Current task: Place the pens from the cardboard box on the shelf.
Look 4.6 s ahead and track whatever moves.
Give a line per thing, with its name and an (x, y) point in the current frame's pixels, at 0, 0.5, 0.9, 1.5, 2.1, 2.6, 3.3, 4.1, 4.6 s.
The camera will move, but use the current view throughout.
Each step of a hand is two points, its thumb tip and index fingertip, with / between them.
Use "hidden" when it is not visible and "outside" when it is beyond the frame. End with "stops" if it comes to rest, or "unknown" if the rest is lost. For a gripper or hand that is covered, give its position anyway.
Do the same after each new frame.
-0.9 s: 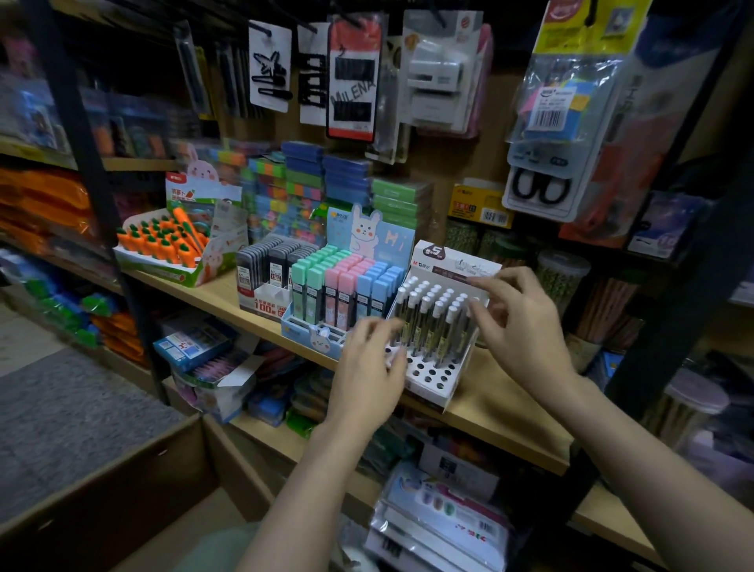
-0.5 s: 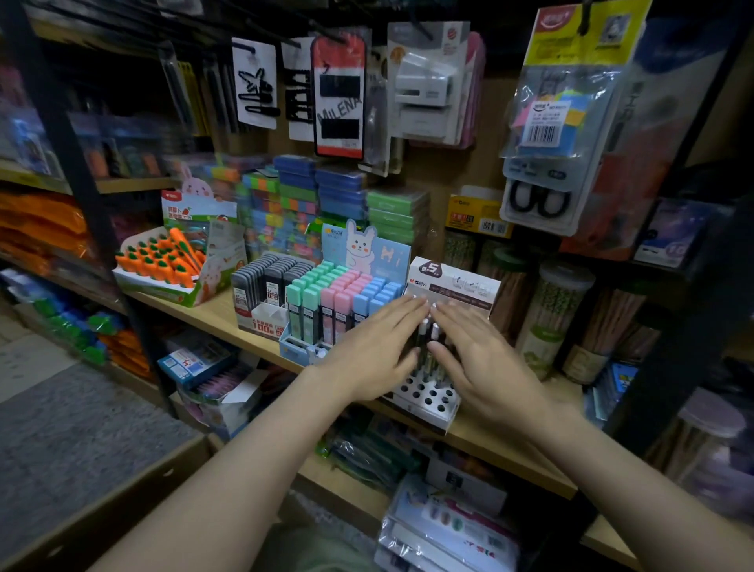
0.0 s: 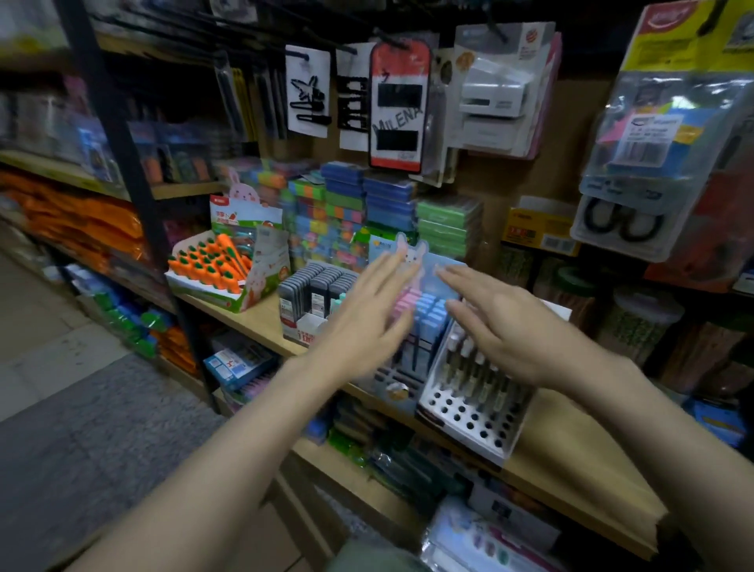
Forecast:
left hand: (415, 305)/(417, 256) (312, 294)/(312, 266) (320, 299)/(317, 263) (352, 326)/(357, 278) (373, 330)/(384, 290) (380, 326)/(394, 292) (402, 336)/(414, 296) (387, 319)/(385, 274) (483, 387)/(491, 320)
right hand: (446, 302)/(436, 268) (303, 291)/(321, 265) (313, 284)/(324, 259) (369, 307)/(362, 280) (395, 322)/(387, 288) (402, 327)/(396, 290) (432, 352)/(428, 316) (404, 330)/(410, 284) (504, 397)/(512, 328)

